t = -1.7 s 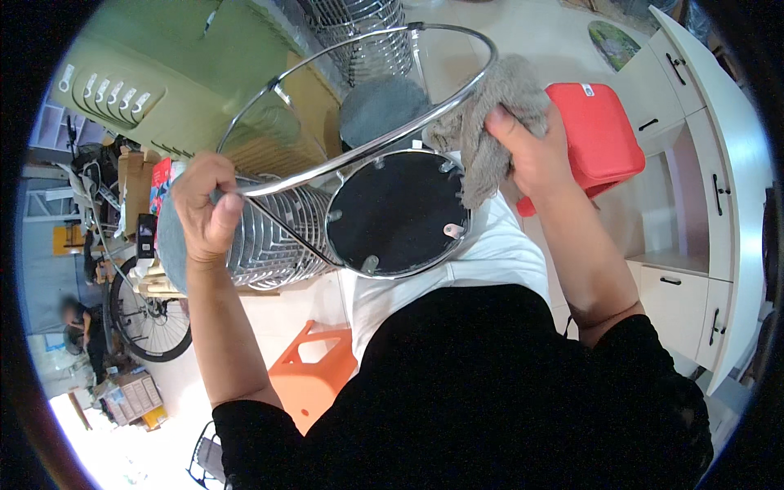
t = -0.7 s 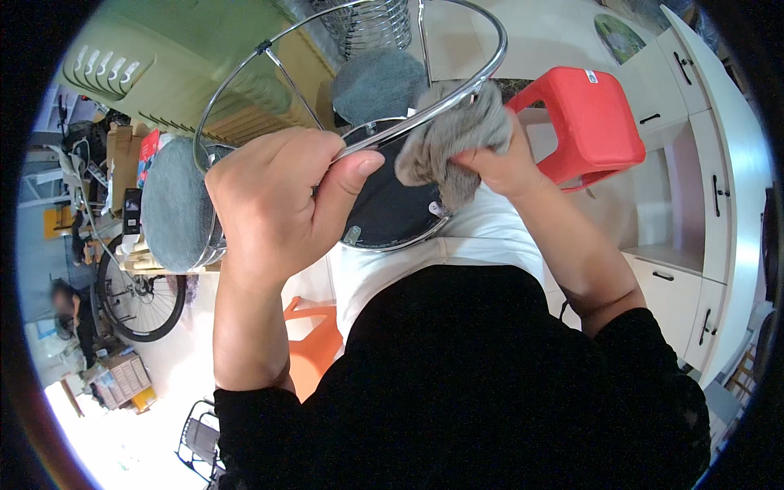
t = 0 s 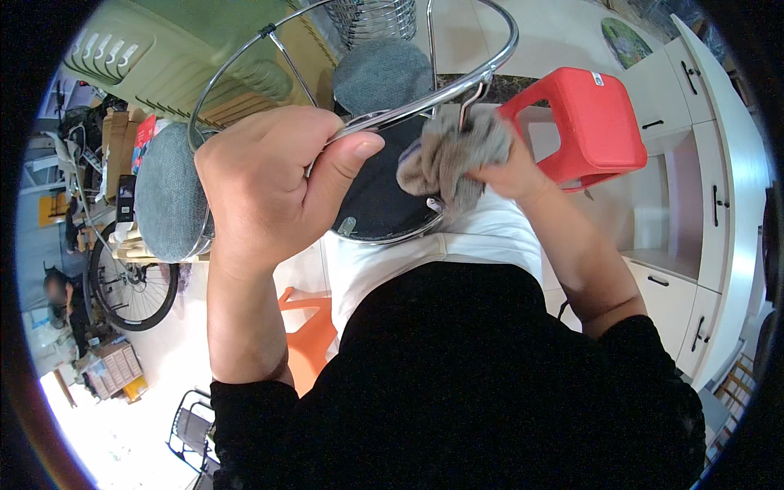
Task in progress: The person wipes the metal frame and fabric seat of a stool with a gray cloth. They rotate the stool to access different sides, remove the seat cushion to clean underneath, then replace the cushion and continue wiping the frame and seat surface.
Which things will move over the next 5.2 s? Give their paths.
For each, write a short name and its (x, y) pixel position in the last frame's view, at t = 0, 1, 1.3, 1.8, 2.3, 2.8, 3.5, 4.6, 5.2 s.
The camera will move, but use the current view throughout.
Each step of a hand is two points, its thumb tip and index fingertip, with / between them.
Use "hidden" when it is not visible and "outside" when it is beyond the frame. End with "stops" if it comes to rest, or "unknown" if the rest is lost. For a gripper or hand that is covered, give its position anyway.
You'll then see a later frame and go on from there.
gray cloth: (451, 157) (411, 211) (373, 243) (354, 249) (354, 255) (419, 193) (261, 215) (390, 147) (406, 94)
chrome stool with gray cushion: (377, 135) (366, 138) (364, 152) (319, 173) (304, 189) (304, 171) (276, 161) (305, 162) (266, 148)
left hand: (380, 141)/(333, 146) (246, 110)/(239, 100) (388, 174)/(332, 128) (265, 162)/(225, 153) (216, 189)/(190, 189) (210, 202)/(186, 202) (226, 219)/(195, 216) (232, 223)/(197, 219) (253, 215)/(214, 223)
right hand: (453, 173)/(445, 142) (414, 234)/(408, 207) (384, 266)/(369, 237) (367, 265)/(355, 238) (378, 262)/(359, 252) (412, 207)/(401, 174) (303, 216)/(254, 159) (385, 183)/(382, 99) (412, 121)/(404, 52)

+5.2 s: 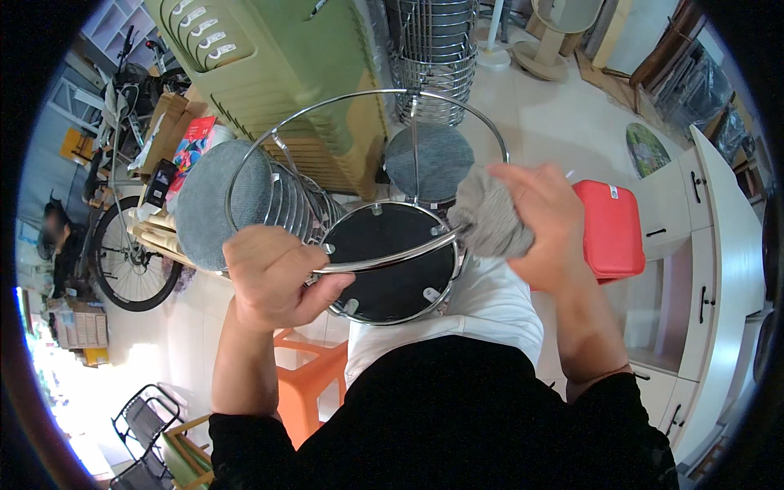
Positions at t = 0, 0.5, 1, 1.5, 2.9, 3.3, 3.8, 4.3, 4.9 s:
gray cloth: (488, 214) (443, 211) (426, 210) (421, 224) (407, 296) (459, 248) (372, 260) (402, 244) (411, 212)
chrome stool with gray cushion: (380, 223) (366, 205) (367, 201) (364, 200) (374, 212) (386, 208) (395, 194) (380, 188) (364, 192)
left hand: (355, 272)/(315, 266) (362, 242)/(336, 239) (324, 237)/(297, 243) (324, 244)/(286, 234) (408, 239)/(386, 198) (360, 274)/(345, 268) (343, 254)/(344, 224) (353, 255)/(349, 232) (307, 243)/(294, 237)
right hand: (485, 234)/(495, 183) (462, 219)/(456, 181) (415, 223)/(413, 198) (420, 253)/(416, 211) (397, 315)/(390, 279) (458, 257)/(464, 231) (383, 265)/(372, 207) (410, 262)/(404, 201) (416, 232)/(399, 171)

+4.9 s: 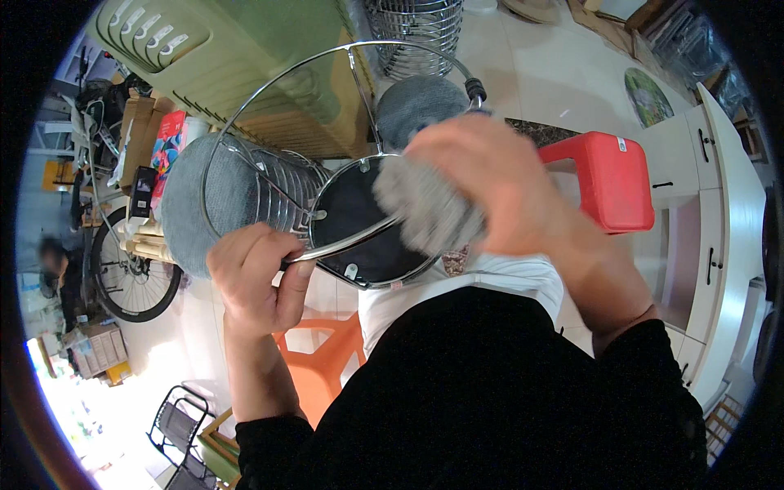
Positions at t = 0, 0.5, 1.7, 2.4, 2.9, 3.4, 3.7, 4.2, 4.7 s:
gray cloth: (429, 206) (479, 142) (409, 250) (415, 248) (417, 254) (410, 250) (419, 245) (420, 243) (435, 253)
chrome stool with gray cushion: (368, 184) (373, 187) (361, 187) (367, 195) (356, 200) (353, 188) (363, 189) (368, 205) (364, 204)
left hand: (310, 256)/(294, 251) (316, 263)/(286, 256) (353, 214)/(331, 212) (383, 208)/(365, 205) (375, 211)/(359, 211) (366, 207)/(345, 204) (379, 207)/(361, 205) (380, 202)/(363, 202) (357, 250)/(326, 244)
right hand: (435, 227)/(411, 159) (481, 162)/(470, 102) (411, 275)/(397, 247) (409, 267)/(397, 241) (416, 277)/(404, 246) (407, 271)/(398, 243) (433, 260)/(419, 234) (437, 260)/(418, 237) (455, 260)/(433, 241)

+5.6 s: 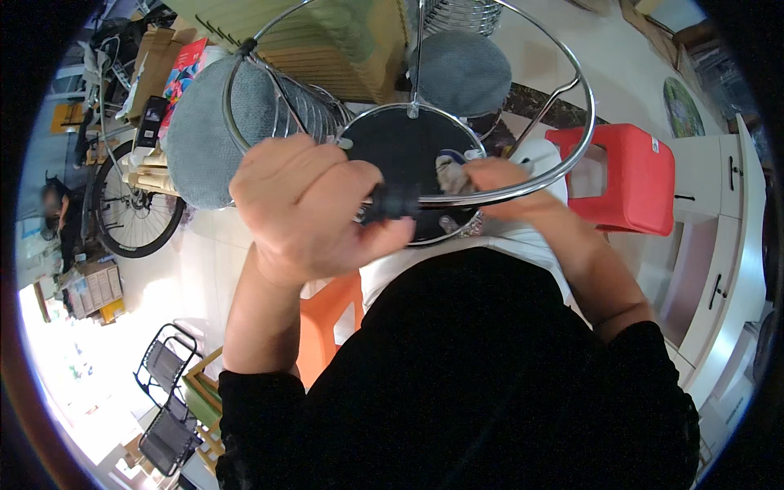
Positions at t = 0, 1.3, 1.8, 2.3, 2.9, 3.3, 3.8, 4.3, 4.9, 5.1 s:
gray cloth: (456, 178) (423, 253) (593, 194) (548, 177) (548, 125) (546, 88) (511, 146) (496, 124) (488, 181) (539, 175)
chrome stool with gray cushion: (408, 137) (392, 151) (410, 137) (435, 123) (461, 111) (440, 120) (394, 130) (400, 146) (404, 127) (426, 139)
left hand: (391, 201)/(362, 183) (358, 201)/(357, 180) (336, 183)/(330, 170) (345, 197)/(336, 179) (288, 183)/(278, 166) (397, 161)/(378, 137) (411, 193)/(383, 191) (368, 175)/(341, 173) (400, 219)/(354, 142) (390, 269)/(366, 195)
right hand: (478, 196)/(464, 182) (446, 254)/(419, 242) (531, 221)/(549, 155) (540, 178)/(530, 127) (530, 137)/(525, 73) (535, 132)/(540, 77) (474, 167)/(488, 140) (475, 151)/(481, 110) (471, 201)/(479, 164) (524, 184)/(528, 141)

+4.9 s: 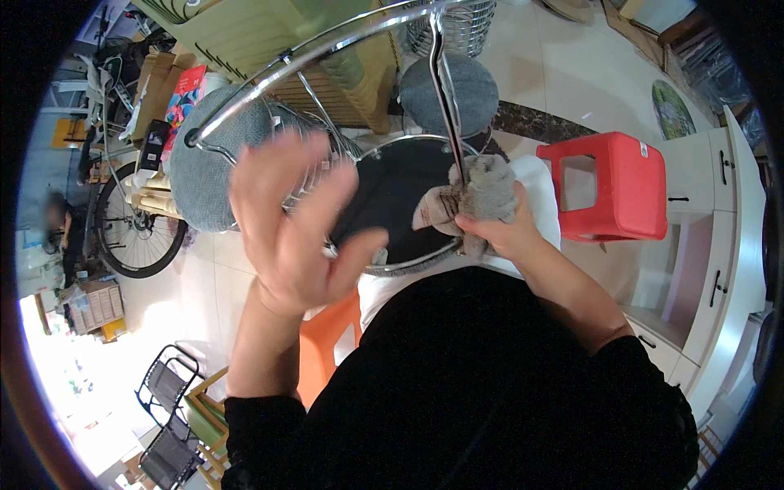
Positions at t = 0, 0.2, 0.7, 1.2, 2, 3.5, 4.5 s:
gray cloth: (472, 198) (518, 189) (578, 136) (577, 183) (539, 82) (284, 105) (237, 65)
chrome stool with gray cushion: (386, 153) (398, 169) (446, 161) (451, 141) (455, 76) (409, 108) (409, 108)
chrome stool with gray cushion: (218, 157) (218, 157) (218, 157) (218, 157) (218, 157) (222, 162) (153, 183)
left hand: (382, 237)/(337, 169) (380, 285)/(355, 217) (411, 224)/(391, 182) (386, 173)/(367, 141) (405, 37)/(409, 48) (206, 187)/(198, 195) (68, 217)/(78, 187)
right hand: (456, 219)/(463, 183) (502, 199)/(506, 157) (592, 107)/(580, 93) (589, 180)/(578, 144) (535, 52)/(530, 55) (269, 107)/(269, 95) outside

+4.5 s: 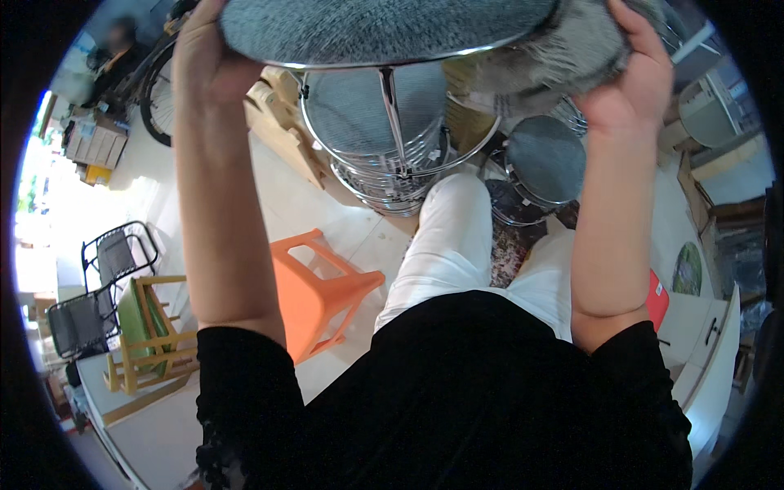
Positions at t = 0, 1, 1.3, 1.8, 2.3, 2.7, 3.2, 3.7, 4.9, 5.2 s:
gray cloth: (557, 55) (738, 299) (603, 156) (595, 288) (676, 241) (580, 191) (683, 190) (673, 180) (678, 200) (682, 217)
chrome stool with gray cushion: (390, 43) (630, 217) (614, 222) (623, 218) (617, 225) (620, 235) (613, 229) (609, 218) (618, 236) (622, 245)
left hand: outside (590, 198)/(576, 159) (561, 228)/(544, 173) (570, 229)/(555, 177) (572, 235)/(554, 180) (572, 252)/(555, 182) (585, 237)/(568, 178) (599, 371)/(634, 343) (585, 100)/(587, 94) (646, 74)/(640, 49)
right hand: (616, 3)/outside (707, 309)/(740, 267) (609, 184)/(618, 132) (586, 316)/(603, 271) (676, 223)/(701, 202) (594, 212)/(598, 172) (679, 156)/(676, 133) (669, 155)/(671, 126) (675, 185)/(683, 158) (680, 200)/(691, 171)

